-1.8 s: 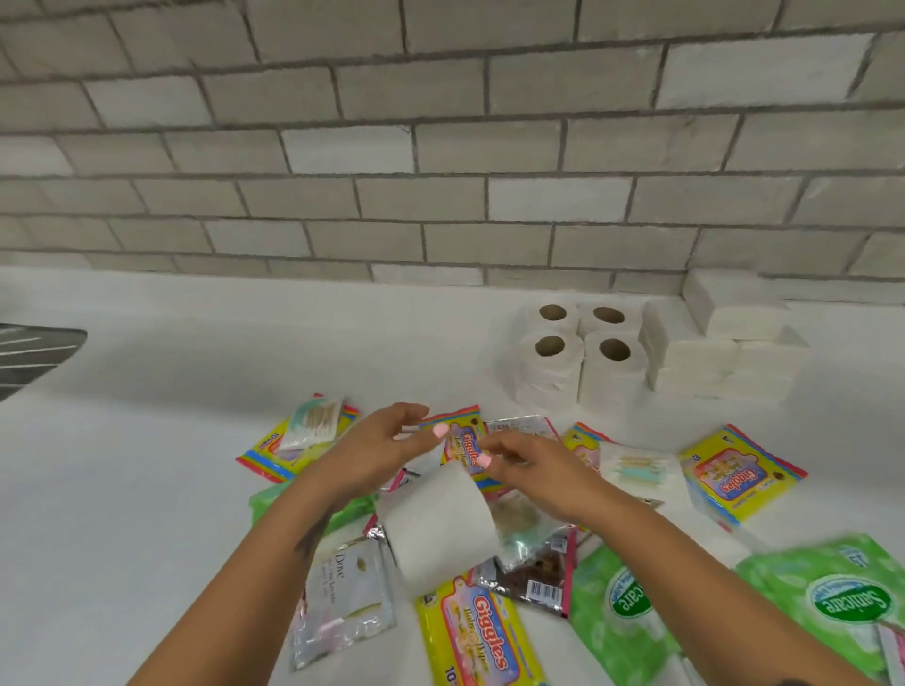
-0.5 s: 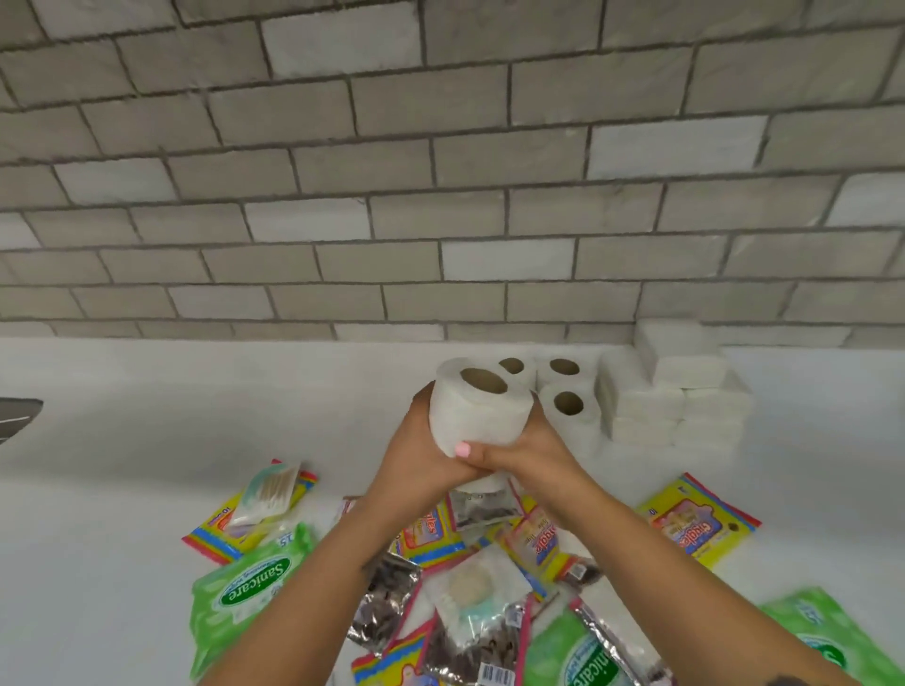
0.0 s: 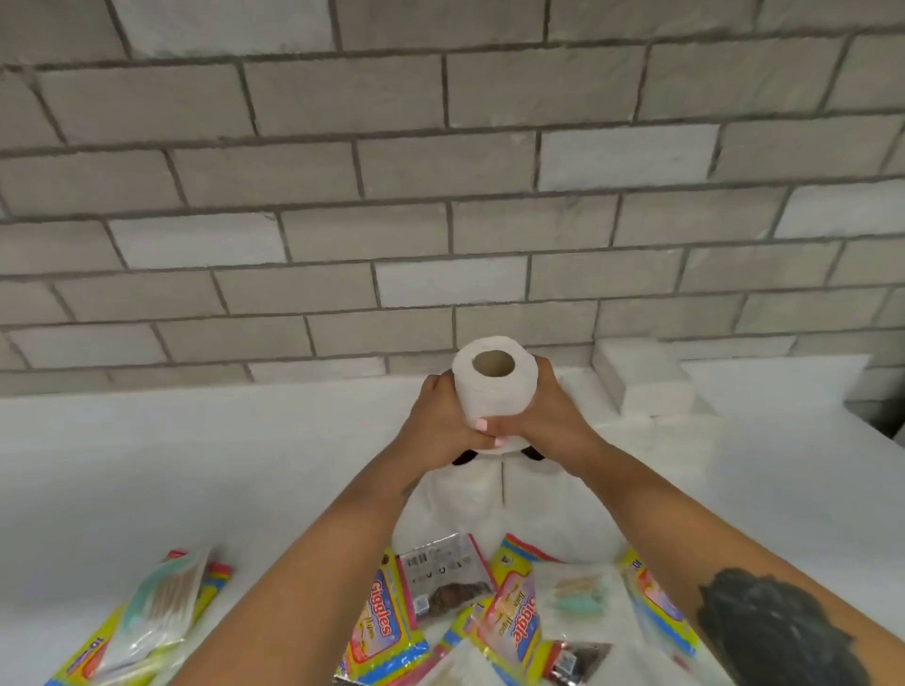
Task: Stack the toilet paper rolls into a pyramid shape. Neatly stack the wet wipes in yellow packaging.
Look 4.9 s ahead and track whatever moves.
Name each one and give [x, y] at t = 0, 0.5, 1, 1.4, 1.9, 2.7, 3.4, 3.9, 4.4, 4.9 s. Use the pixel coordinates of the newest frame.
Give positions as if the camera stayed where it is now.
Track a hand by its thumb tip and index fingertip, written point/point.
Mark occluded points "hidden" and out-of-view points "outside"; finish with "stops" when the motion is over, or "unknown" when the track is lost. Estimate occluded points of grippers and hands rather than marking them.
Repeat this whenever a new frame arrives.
yellow Giggles wipes pack: [515, 612] [515, 612] [515, 612] [515, 612] [515, 612] [529, 610] [514, 579] [506, 584] [456, 577] [346, 497]
yellow Giggles wipes pack: [658, 601] [658, 601] [658, 601] [658, 601] [658, 601] [658, 601] [658, 601] [662, 578] [684, 569] [660, 479]
clear packet of cotton swabs: [581, 601] [581, 601] [581, 601] [581, 601] [558, 596] [577, 627] [605, 632] stops
left hand: [515, 444]/[486, 388] [508, 432]/[477, 373] [489, 439]/[452, 379] [478, 501]/[450, 450] [504, 607]/[498, 576] [534, 638]/[484, 550] [520, 537]/[502, 530] [498, 533]/[491, 533] [434, 523]/[440, 524] [328, 465]/[344, 468]
right hand: [469, 426]/[494, 370] [468, 417]/[501, 364] [493, 425]/[545, 357] [550, 440]/[582, 401] [554, 604]/[548, 544] [580, 651]/[562, 573] [602, 600]/[604, 541] [661, 585]/[711, 542] [696, 564]/[714, 551] [677, 471]/[713, 455]

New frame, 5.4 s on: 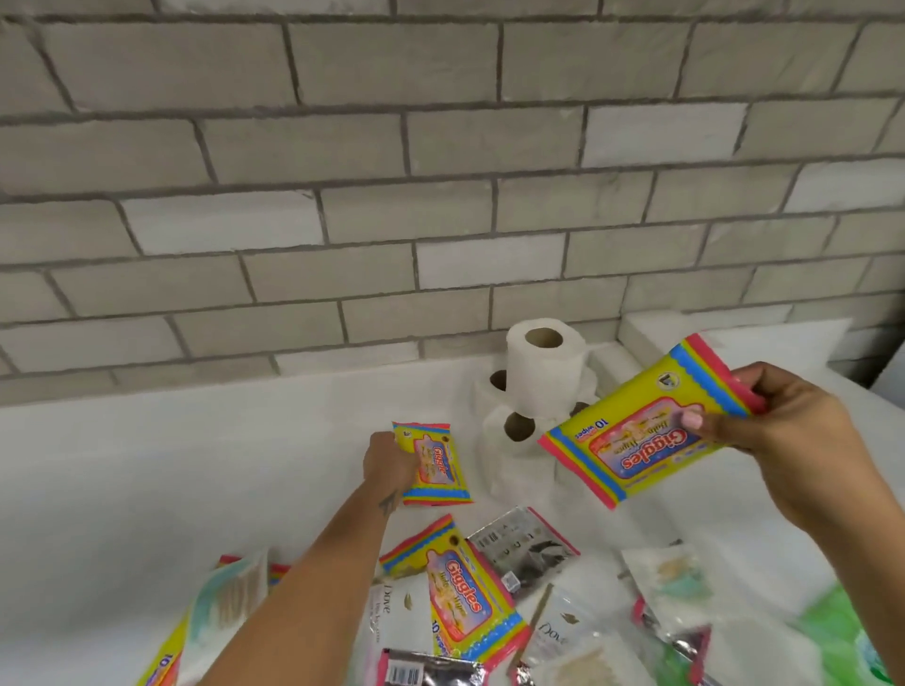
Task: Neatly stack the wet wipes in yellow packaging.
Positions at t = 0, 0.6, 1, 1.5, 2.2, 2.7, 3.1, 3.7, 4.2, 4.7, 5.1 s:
yellow Giggles wipes pack: [431, 463] [440, 454] [440, 449] [440, 448] [429, 482] [429, 482] [429, 482] [429, 482] [429, 482] [429, 482] hidden
yellow Giggles wipes pack: [651, 421] [575, 419] [557, 413] [548, 414] [417, 405] [427, 425] [427, 427] [424, 444] stops
yellow Giggles wipes pack: [457, 594] [457, 594] [457, 594] [457, 594] [457, 594] [457, 594] [457, 594] [457, 594] [466, 601] [467, 584] [453, 502]
left hand: [415, 460]/[415, 452] [452, 462]/[441, 435] [453, 457]/[443, 429] [455, 457]/[437, 425] [416, 405]/[415, 404] [420, 426]/[410, 427] [422, 429]/[412, 429] [408, 441]/[383, 429] [450, 583]/[415, 527] [451, 551]/[433, 518] [434, 497]/[432, 489]
right hand: [704, 438]/[702, 402] [611, 443]/[628, 407] [609, 437]/[614, 402] [590, 441]/[606, 404] [443, 383]/[435, 332] [451, 501]/[431, 448] [446, 509]/[434, 456] [447, 498]/[438, 473] [463, 583]/[482, 529] [462, 593]/[473, 576] [456, 501]/[484, 496]

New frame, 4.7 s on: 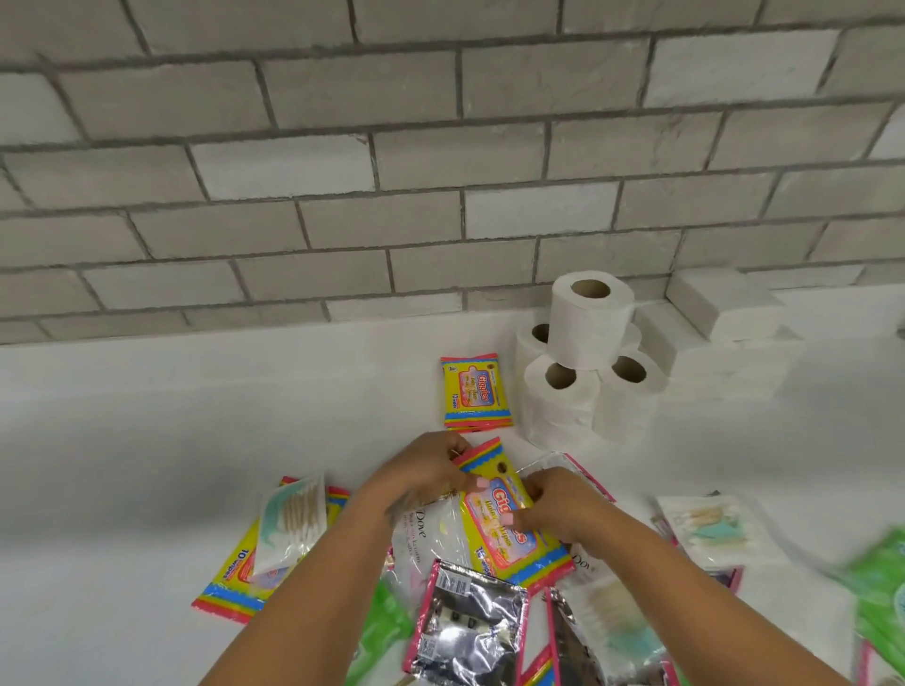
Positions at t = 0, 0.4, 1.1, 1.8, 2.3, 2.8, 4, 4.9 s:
yellow Giggles wipes pack: [505, 515] [494, 439] [469, 384] [473, 387] stops
flat white tissue packet: hidden hidden hidden hidden hidden hidden [842, 635] [904, 556]
silver foil sachet with pink edges: hidden hidden hidden hidden hidden hidden [812, 660] [770, 562]
left hand: [490, 485]/[473, 456] [476, 433]/[474, 428] [459, 374]/[458, 383] [456, 377]/[450, 358] [451, 369]/[435, 347] [485, 410]/[473, 389] outside/[682, 530] outside/[692, 554]
right hand: [500, 521]/[510, 509] [498, 437]/[525, 435] [489, 471]/[470, 426] [477, 417]/[467, 380] [479, 421]/[466, 386] [560, 459]/[549, 420] outside/[782, 582] [824, 593]/[787, 520]

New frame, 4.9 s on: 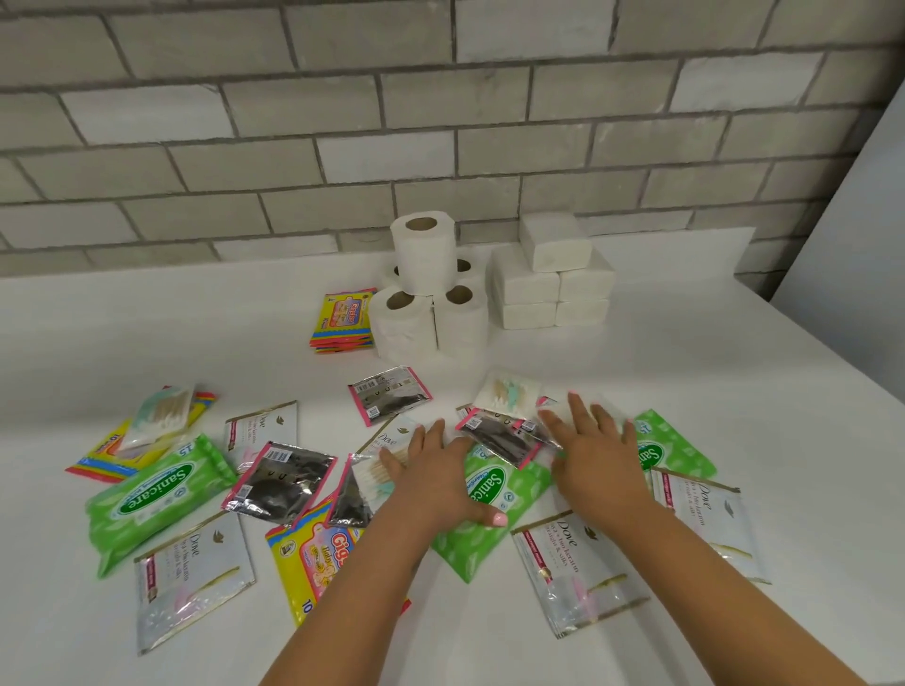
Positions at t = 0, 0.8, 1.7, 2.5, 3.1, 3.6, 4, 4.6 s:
yellow Giggles wipes pack: [322, 560] [322, 560] [355, 582] [343, 564] [290, 524] [250, 417] [250, 376] [255, 339]
clear packet of cotton swabs: [160, 414] [160, 414] [160, 414] [160, 414] [160, 414] [176, 413] [187, 412] [276, 402]
left hand: [504, 519]/[472, 430] [386, 484]/[368, 416] [350, 577]/[300, 499] [336, 552]/[311, 525] [262, 452]/[246, 461] [172, 412]/[119, 406] [193, 422]/[133, 418] [252, 392]/[239, 388]
right hand: [550, 448]/[538, 399] [469, 464]/[473, 410] [354, 573]/[386, 556] [343, 561]/[366, 577] [278, 529]/[287, 532] [234, 421]/[251, 429] [239, 379]/[253, 392] [248, 342]/[262, 355]

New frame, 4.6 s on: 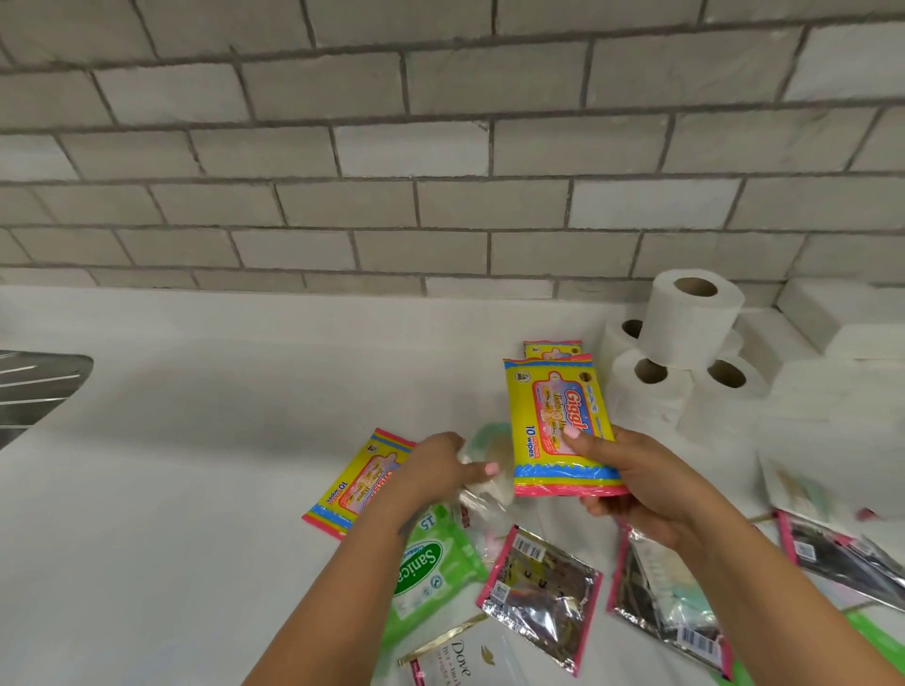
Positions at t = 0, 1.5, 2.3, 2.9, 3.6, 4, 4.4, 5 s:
yellow Giggles wipes pack: [560, 426] [559, 374] [562, 366] [561, 366] [561, 366] [561, 366] hidden hidden
yellow Giggles wipes pack: [368, 484] [368, 484] [368, 484] [376, 487] [406, 405] [512, 362] [556, 351] [555, 359]
clear packet of cotton swabs: [488, 464] [522, 513] stops
left hand: [496, 464]/[464, 448] [550, 350]/[542, 364] [462, 364]/[439, 348] [384, 489]/[347, 469] [404, 392]/[404, 407] [501, 348]/[505, 361] [537, 339]/[540, 347] [533, 346]/[527, 331]
right hand: [560, 432]/[548, 439] [557, 425]/[556, 374] [516, 393]/[516, 350] [449, 424]/[447, 381] [434, 402]/[445, 367] [532, 410]/[513, 368] [557, 377]/[553, 335] [554, 388]/[555, 344]

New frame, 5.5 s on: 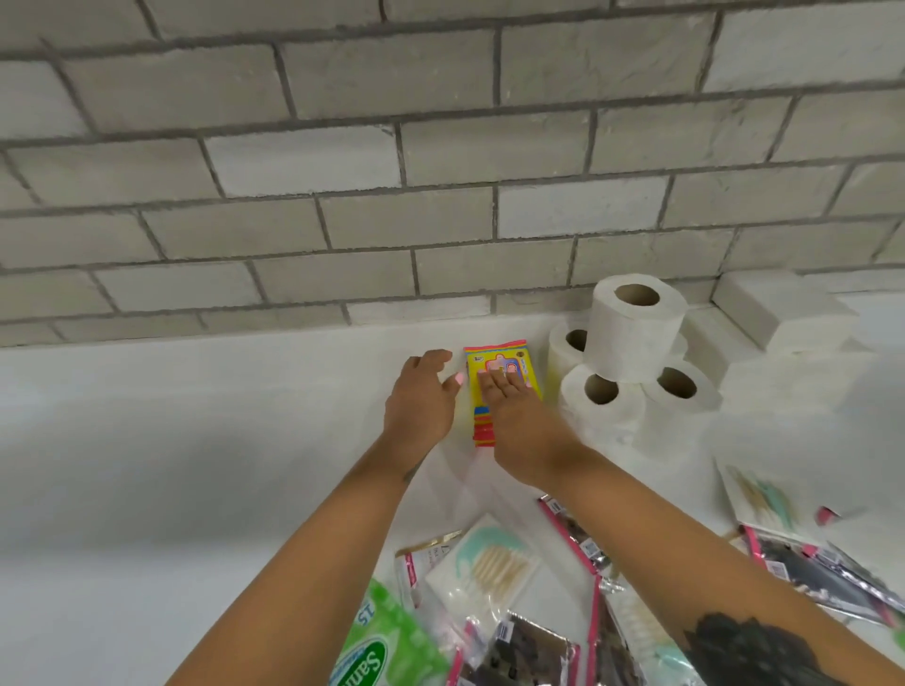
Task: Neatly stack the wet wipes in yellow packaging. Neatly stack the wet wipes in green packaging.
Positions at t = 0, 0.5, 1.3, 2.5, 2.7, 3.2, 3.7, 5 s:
green Sanicare wipes pack: [379, 651] [379, 651] [350, 632] [476, 579] [484, 588] [434, 566] [357, 512] [341, 470]
green Sanicare wipes pack: hidden outside outside outside outside outside [548, 566] [418, 431]
left hand: [456, 371]/[447, 350] [376, 502]/[363, 470] outside/[315, 637] [598, 685]/[493, 602] outside/[507, 628] [510, 654]/[430, 602] [394, 554]/[331, 524] [353, 475]/[305, 464]
right hand: [496, 424]/[482, 361] [464, 514]/[445, 436] [503, 632]/[468, 538] outside/[735, 670] outside/[729, 673] outside/[758, 673] [539, 509]/[509, 519] [396, 453]/[408, 414]

